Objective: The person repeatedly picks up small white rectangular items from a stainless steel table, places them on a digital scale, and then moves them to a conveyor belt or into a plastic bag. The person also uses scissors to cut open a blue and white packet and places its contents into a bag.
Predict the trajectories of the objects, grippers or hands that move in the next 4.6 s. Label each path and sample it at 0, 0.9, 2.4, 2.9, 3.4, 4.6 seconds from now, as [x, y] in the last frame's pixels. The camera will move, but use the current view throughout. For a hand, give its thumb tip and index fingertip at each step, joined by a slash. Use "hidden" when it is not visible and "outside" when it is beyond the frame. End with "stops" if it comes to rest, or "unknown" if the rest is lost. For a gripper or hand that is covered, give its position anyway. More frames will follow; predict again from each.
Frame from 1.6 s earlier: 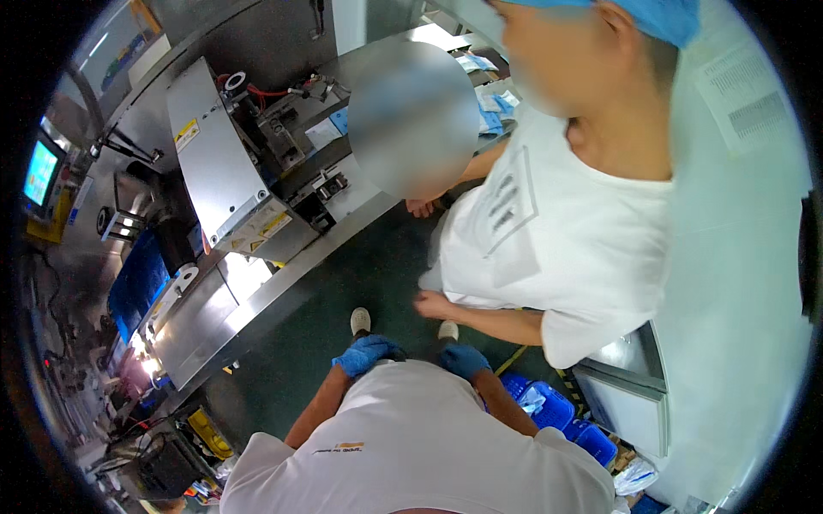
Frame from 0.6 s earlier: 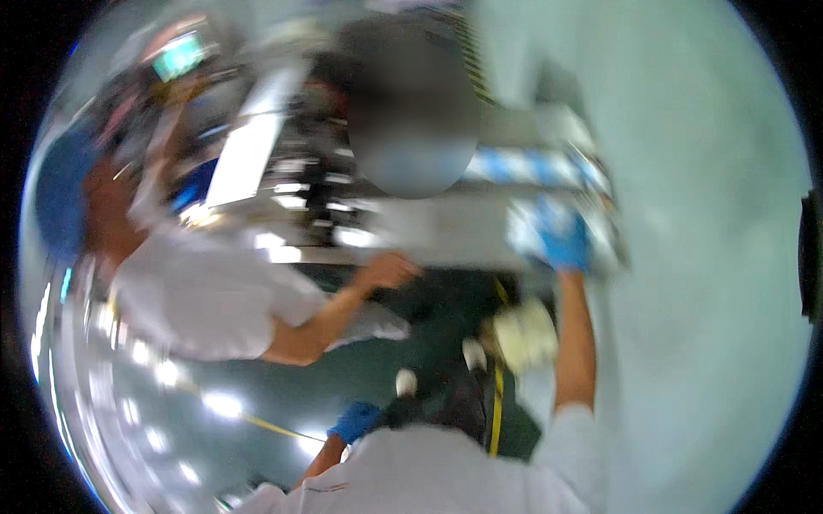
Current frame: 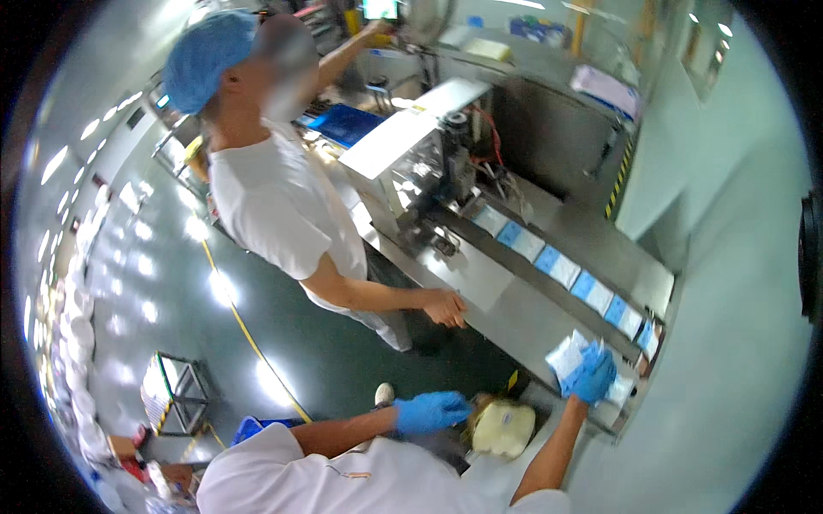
bunch of blue and white packets: [579, 366] [579, 366] [568, 361] [556, 370] [418, 385] [197, 312]
left hand: [461, 422]/[469, 411] [498, 384]/[516, 370] [564, 365]/[559, 349] [556, 373]/[554, 362] [409, 385]/[411, 380] [199, 312]/[201, 312]
right hand: [596, 357]/[596, 358] [552, 385]/[570, 366] [589, 364]/[600, 361] [583, 371]/[574, 356] [448, 380]/[443, 366] [203, 299]/[203, 307]

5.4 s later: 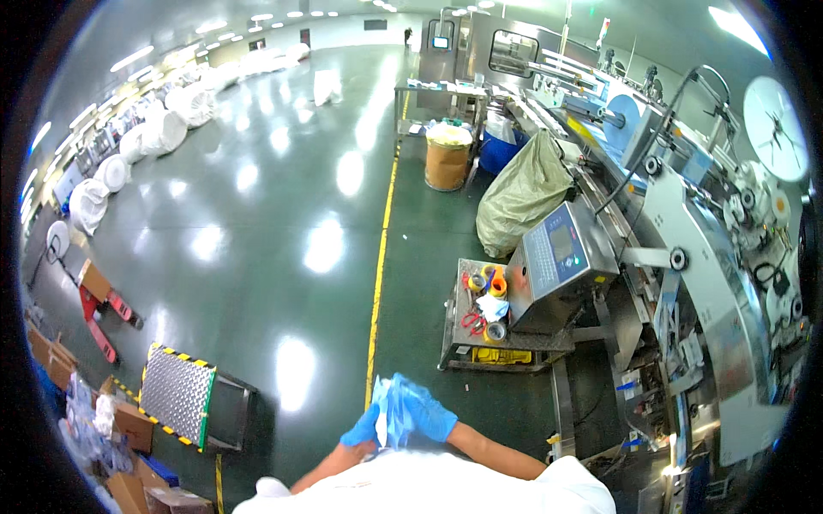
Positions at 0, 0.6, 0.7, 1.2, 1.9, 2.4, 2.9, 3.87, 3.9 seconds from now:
bunch of blue and white packets: [396, 411] [397, 190] [386, 177] [404, 117] [405, 74] [409, 72] [404, 88] stops
left hand: [378, 401]/[398, 395] [392, 171]/[403, 175] [377, 161]/[386, 156] [400, 109]/[406, 108] [402, 70]/[402, 71] [411, 70]/[411, 72] [407, 83]/[405, 86] [433, 94]/[428, 96] [433, 94]/[429, 96]
right hand: [398, 398]/[389, 384] [440, 168]/[438, 163] [432, 150]/[431, 145] [452, 157]/[454, 162] [476, 124]/[477, 126] [431, 89]/[435, 85] [429, 93]/[434, 90] [435, 91]/[436, 93] [436, 90]/[437, 93]

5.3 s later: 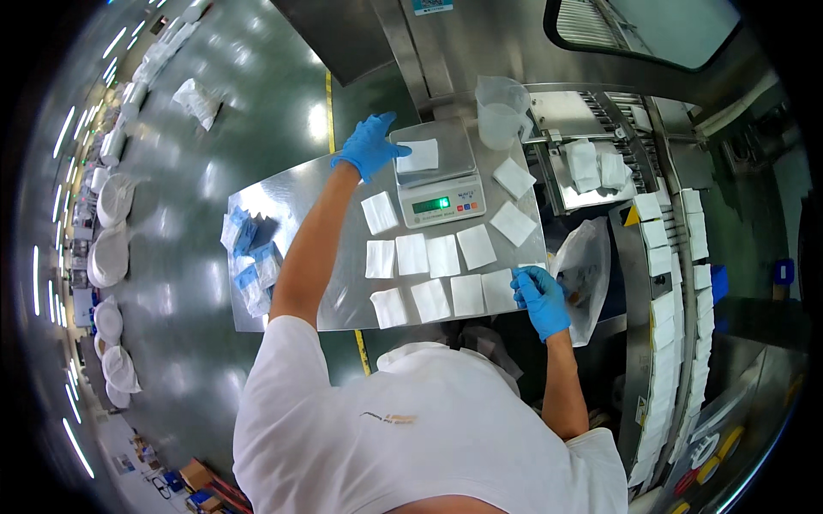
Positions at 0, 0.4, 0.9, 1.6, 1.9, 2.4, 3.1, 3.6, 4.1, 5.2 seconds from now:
white folded wipe: [529, 274] [512, 297] [607, 270] [683, 242] hidden hidden hidden hidden hidden hidden
white folded wipe: [417, 155] [420, 154] [469, 210] [502, 291] [388, 288] [297, 286] [375, 266] [423, 189] [428, 158] [464, 178]
left hand: [407, 149]/[391, 114] [421, 152]/[413, 114] [462, 211]/[466, 200] [512, 291]/[530, 285] [400, 283]/[404, 273] [302, 294]/[277, 292] [352, 271]/[352, 255] [411, 199]/[408, 188] [394, 165]/[377, 141] [460, 194]/[456, 176]
right hand: [522, 276]/[517, 275] [510, 296]/[507, 291] [510, 276]/[484, 277] [687, 247]/[685, 248] [673, 241]/[674, 243] [584, 223]/[583, 213] [389, 263]/[390, 255] [432, 200]/[432, 188] [498, 192]/[500, 184] [498, 224]/[507, 205]

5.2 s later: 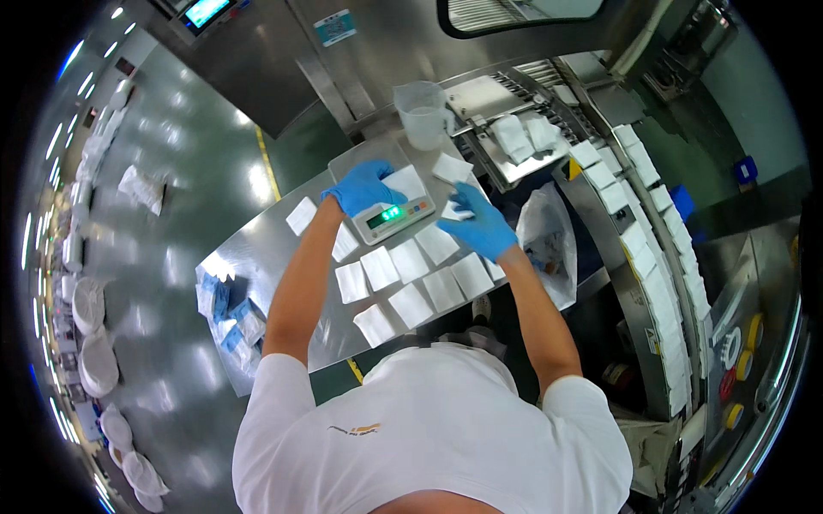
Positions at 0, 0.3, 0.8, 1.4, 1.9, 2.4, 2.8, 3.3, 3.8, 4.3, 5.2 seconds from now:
blue and white packet: [249, 320] [249, 320] [249, 320] [249, 320] [249, 320] [249, 320] [249, 320] [249, 320] [256, 298] [498, 292] [559, 315]
white folded wipe: [404, 184] [442, 161] [455, 194] [362, 172] [363, 172] [338, 198] [318, 283] stops
left hand: [405, 199]/[397, 185] [438, 178]/[429, 159] [450, 204]/[446, 185] [364, 174]/[343, 155] [365, 175]/[346, 148] [346, 209]/[338, 200] [323, 278]/[317, 281] [263, 301]/[250, 309] [277, 301]/[267, 293] [484, 311]/[480, 276] [536, 324]/[550, 293]
right hand: [447, 214]/[451, 195] [446, 175]/[442, 165] [458, 209]/[459, 195] [534, 237]/[533, 236] [560, 280]/[562, 276] [463, 220]/[477, 193] [464, 223]/[483, 190] [485, 206]/[489, 195] [463, 237]/[466, 223] [532, 280]/[526, 280] [591, 314]/[588, 312]

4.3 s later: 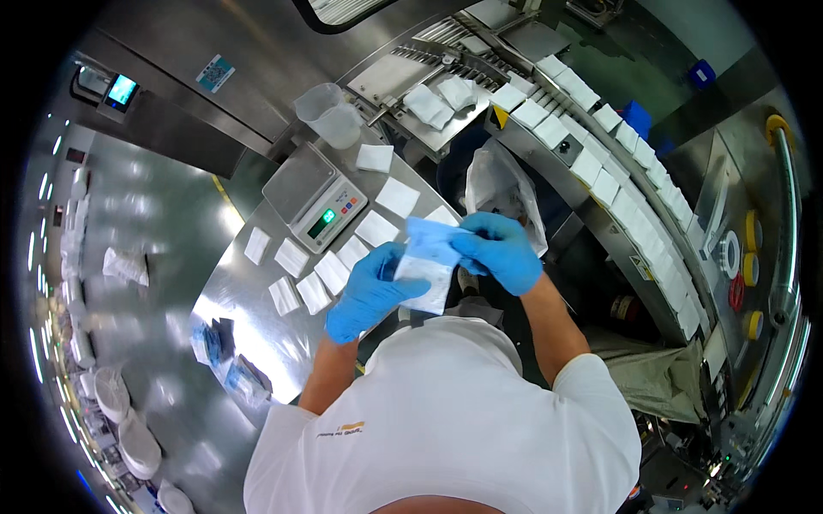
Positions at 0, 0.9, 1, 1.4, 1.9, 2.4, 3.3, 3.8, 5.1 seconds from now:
blue and white packet: [430, 263] [494, 270] [468, 293] [491, 294] [545, 287] [545, 265] [549, 250] [540, 268] [553, 290]
red-handled scissors: [737, 290] [737, 290] [737, 290] [737, 290] [737, 290] [737, 290] [688, 350] [600, 340] [728, 311]
left hand: [423, 286]/[413, 253] [470, 286]/[478, 250] [472, 288]/[481, 270] [505, 275]/[505, 274] [556, 256]/[562, 260] [559, 266]/[564, 248] [564, 260]/[567, 238] [553, 285]/[561, 254] [565, 287]/[566, 278]
right hand: [458, 242]/[454, 243] [531, 260]/[529, 258] [499, 285]/[499, 283] [515, 294]/[514, 294] [566, 276]/[564, 272] [718, 269]/[716, 262] [680, 357]/[686, 335] [588, 365]/[599, 333] [731, 308]/[735, 319]

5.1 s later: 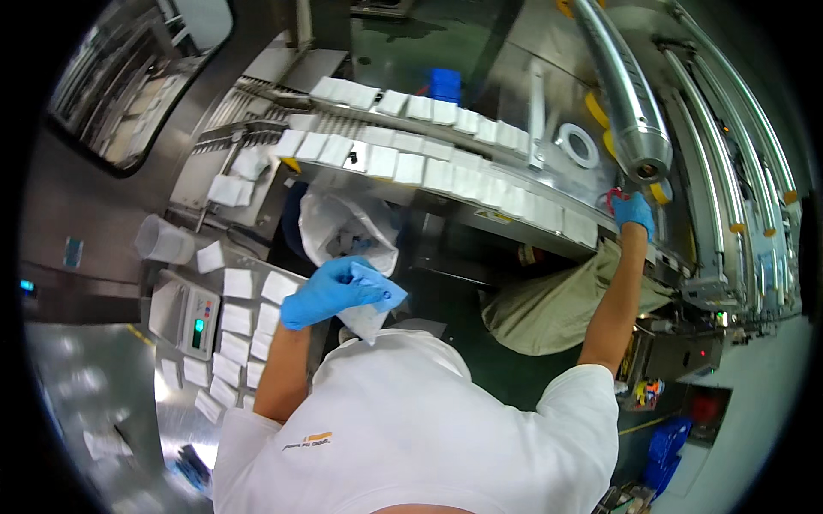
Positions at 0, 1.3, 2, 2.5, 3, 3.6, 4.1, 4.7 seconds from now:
blue and white packet: [370, 302] [362, 282] [355, 277] [323, 298] [355, 273] [335, 290] [412, 304] [557, 292]
white folded wipe: hidden hidden [379, 256] [386, 252] [372, 224] [388, 105] hidden hidden
left hand: [377, 294]/[377, 284] [353, 240]/[366, 236] [334, 236]/[342, 235] [338, 258]/[356, 250] [361, 231]/[362, 236] [303, 250]/[322, 248] [404, 264]/[399, 248] [520, 277]/[521, 269]
right hand: [616, 195]/[630, 201] [401, 255]/[404, 251] [402, 255]/[404, 250] [419, 225]/[407, 222] [386, 225]/[382, 221] [364, 114]/[372, 115] [406, 282]/[407, 266] [571, 289]/[569, 288]

